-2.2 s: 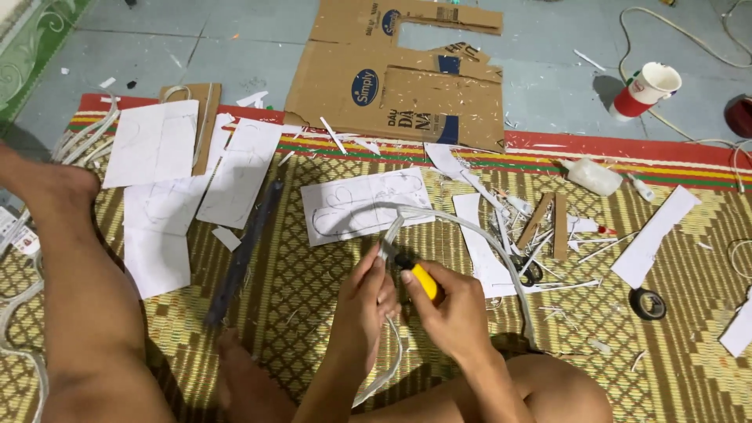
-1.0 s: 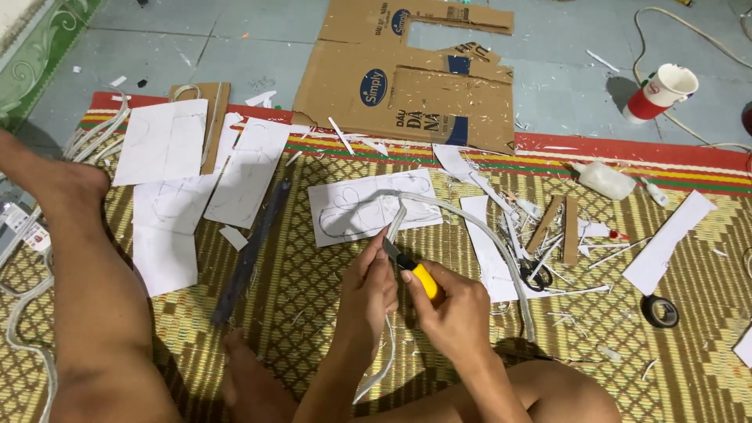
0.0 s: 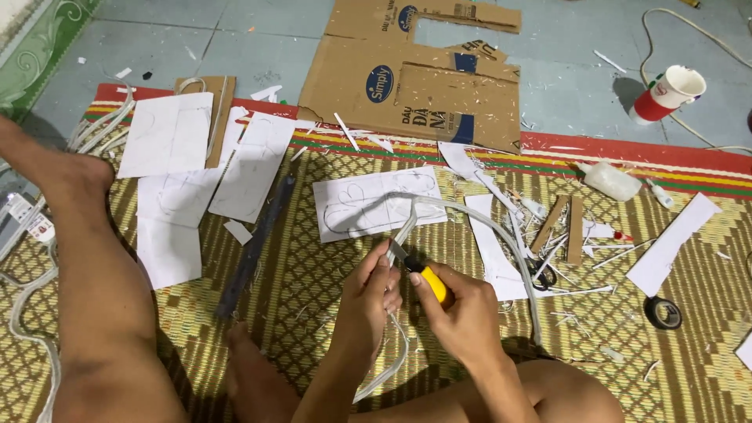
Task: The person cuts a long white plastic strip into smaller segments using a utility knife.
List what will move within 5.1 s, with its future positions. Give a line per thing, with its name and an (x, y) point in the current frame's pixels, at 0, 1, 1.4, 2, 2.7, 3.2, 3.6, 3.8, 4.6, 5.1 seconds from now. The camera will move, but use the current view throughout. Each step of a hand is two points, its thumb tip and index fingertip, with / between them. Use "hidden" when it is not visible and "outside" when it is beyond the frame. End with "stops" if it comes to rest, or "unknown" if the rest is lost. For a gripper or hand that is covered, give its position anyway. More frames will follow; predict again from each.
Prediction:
yellow and black utility knife: (429, 280) (430, 283) (429, 282) (425, 285) (469, 257) (458, 256) (438, 269) (432, 283) (441, 269) (446, 272)
long white plastic strip: (401, 239) (403, 234) (401, 230) (400, 242) (406, 257) (426, 268) (416, 253) (414, 245) (428, 250) (434, 243)
left hand: (384, 267)/(390, 245) (390, 265)/(400, 240) (390, 267)/(393, 241) (384, 272)/(392, 250) (391, 288)/(396, 263) (406, 291)/(421, 314) (403, 272)/(416, 293) (402, 261)/(408, 260) (418, 267)/(430, 251) (424, 270)/(428, 249)
right hand: (418, 281)/(422, 275) (420, 285)/(424, 276) (420, 282)/(420, 282) (416, 290)/(416, 278) (455, 253)/(449, 243) (441, 248)/(428, 254) (437, 261)/(428, 278) (424, 270)/(422, 298) (446, 269)/(435, 293) (439, 265)/(435, 286)

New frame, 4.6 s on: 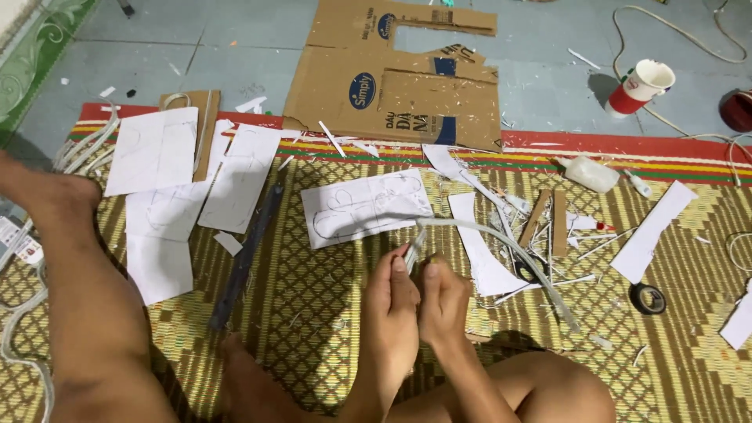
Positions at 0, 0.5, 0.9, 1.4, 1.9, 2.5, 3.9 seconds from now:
yellow and black utility knife: (428, 268) (433, 271) (443, 268) (430, 282) (448, 256) (424, 281) (407, 224)
long white plastic strip: (414, 249) (419, 242) (418, 249) (416, 244) (396, 267) (388, 276) (342, 278)
left hand: (404, 267)/(416, 251) (410, 269)/(414, 249) (405, 272)/(413, 250) (404, 267)/(413, 245) (386, 295)/(394, 273) (380, 312)/(388, 285) (303, 361)/(322, 325)
right hand: (432, 268)/(424, 292) (426, 264)/(423, 285) (452, 265)/(436, 293) (422, 275)/(424, 296) (458, 254)/(436, 272) (406, 267)/(384, 265) (391, 205)/(370, 195)

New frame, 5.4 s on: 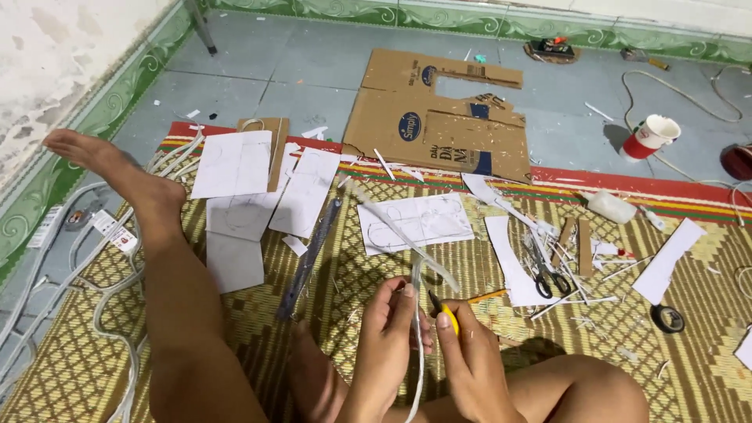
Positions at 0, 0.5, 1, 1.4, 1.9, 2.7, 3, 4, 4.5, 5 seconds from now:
yellow and black utility knife: (448, 317) (440, 325) (441, 318) (442, 316) (444, 311) (451, 300) (451, 301) (448, 293) (442, 288) (459, 288)
long white plastic strip: (416, 280) (421, 279) (420, 275) (420, 274) (426, 275) (437, 264) (437, 261) (434, 258) (427, 260) (421, 257)
left hand: (410, 293)/(422, 285) (409, 289)/(425, 284) (408, 284)/(423, 278) (409, 282)/(423, 277) (414, 287)/(429, 279) (434, 281)/(436, 271) (431, 275)/(435, 265) (427, 271)/(436, 260) (418, 279)/(428, 267) (418, 283)/(421, 264)
right hand: (444, 320)/(434, 319) (432, 325)/(441, 334) (432, 314)/(442, 323) (432, 313)/(445, 322) (436, 309)/(443, 309) (450, 300)/(444, 320) (445, 295)/(440, 310) (439, 287)/(437, 298) (444, 296)/(430, 288) (461, 297)/(438, 306)

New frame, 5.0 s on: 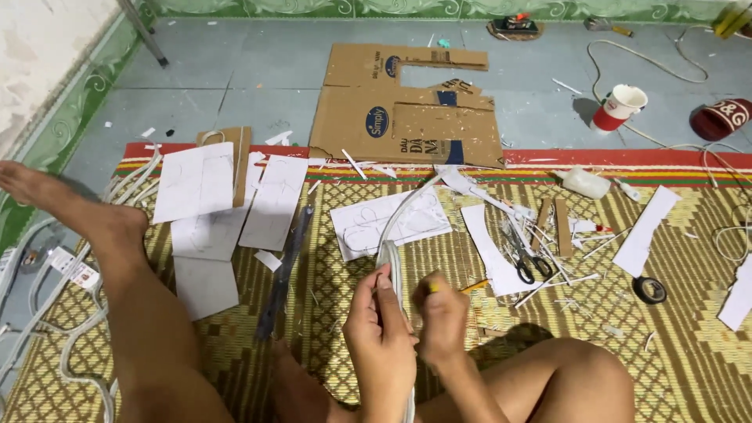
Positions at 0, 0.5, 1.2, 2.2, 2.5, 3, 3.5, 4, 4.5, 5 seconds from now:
yellow and black utility knife: (434, 288) (420, 301) (450, 296) (441, 282) (445, 272) (458, 268) (473, 272) (433, 300) (429, 309) (493, 264)
long white plastic strip: (391, 261) (396, 261) (406, 272) (407, 277) (415, 273) (418, 265) (432, 272) (407, 263) (410, 269) (380, 277)
left hand: (389, 289)/(392, 268) (391, 283)/(400, 268) (395, 289)/(405, 272) (399, 296)/(406, 283) (420, 311)/(428, 312) (412, 304)/(419, 297) (423, 322)/(427, 304) (409, 306)/(412, 279) (401, 303)/(410, 274) (369, 321)/(377, 285)
right hand: (435, 298)/(416, 308) (411, 301)/(410, 312) (459, 300)/(440, 318) (454, 277)/(428, 297) (424, 271)/(409, 259) (432, 269)/(420, 260) (444, 273)/(437, 258) (424, 301)/(429, 312) (417, 309)/(438, 321) (483, 256)/(481, 277)

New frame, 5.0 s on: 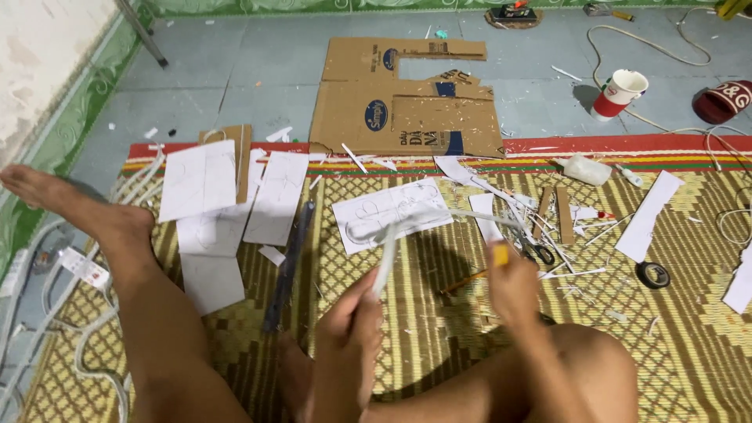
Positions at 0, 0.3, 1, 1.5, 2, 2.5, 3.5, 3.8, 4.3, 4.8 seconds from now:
yellow and black utility knife: (499, 253) (450, 288) (434, 286) (447, 287) (429, 296) (456, 292) (525, 255) (438, 297) (483, 257) (435, 299)
long white plastic strip: (385, 264) (393, 261) (412, 259) (395, 278) (402, 268) (402, 270) (387, 283) (405, 268) (398, 272) (408, 266)
left hand: (374, 308)/(382, 273) (384, 297)/(390, 269) (402, 294)/(408, 268) (392, 303)/(404, 282) (394, 300)/(410, 275) (393, 305)/(400, 271) (371, 329)/(383, 294) (397, 306)/(401, 274) (380, 320)/(392, 282) (402, 312)/(404, 276)
right hand: (489, 245)/(487, 266) (434, 284)/(442, 305) (417, 288)/(443, 290) (435, 286)/(445, 307) (411, 296)/(437, 307) (442, 288)/(453, 302) (519, 249)/(517, 272) (423, 295)/(435, 307) (468, 250)/(477, 268) (417, 301)/(446, 312)

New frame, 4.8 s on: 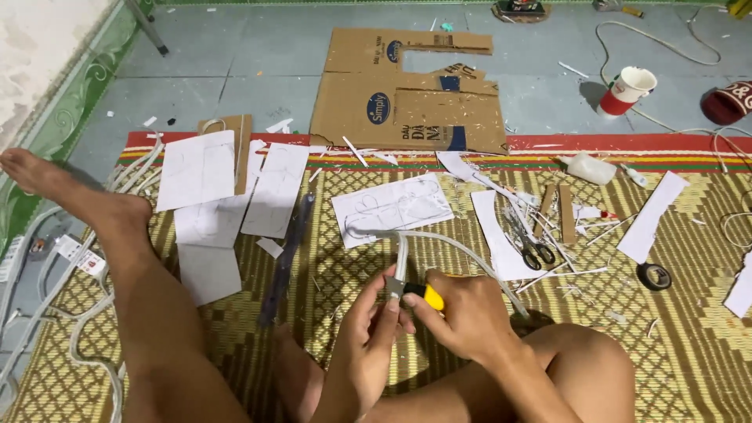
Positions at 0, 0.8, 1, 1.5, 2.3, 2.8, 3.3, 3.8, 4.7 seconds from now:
yellow and black utility knife: (429, 296) (510, 259) (454, 297) (435, 296) (471, 280) (463, 272) (467, 265) (441, 270) (458, 289)
long white plastic strip: (402, 262) (405, 282) (409, 274) (407, 266) (410, 288) (418, 264) (421, 254) stops
left hand: (396, 309)/(399, 272) (393, 323)/(401, 290) (399, 318)/(403, 279) (395, 310)/(405, 282) (403, 322)/(407, 292) (412, 298)/(430, 291) (421, 292)/(429, 287) (413, 297)/(414, 258) (405, 300)/(411, 265)
right hand: (411, 298)/(440, 309) (496, 258)/(496, 274) (440, 296)/(450, 313) (416, 299)/(445, 297) (476, 265)/(451, 279) (430, 277)/(424, 261) (433, 270)/(429, 247) (448, 265)/(436, 285) (440, 286)/(455, 297)

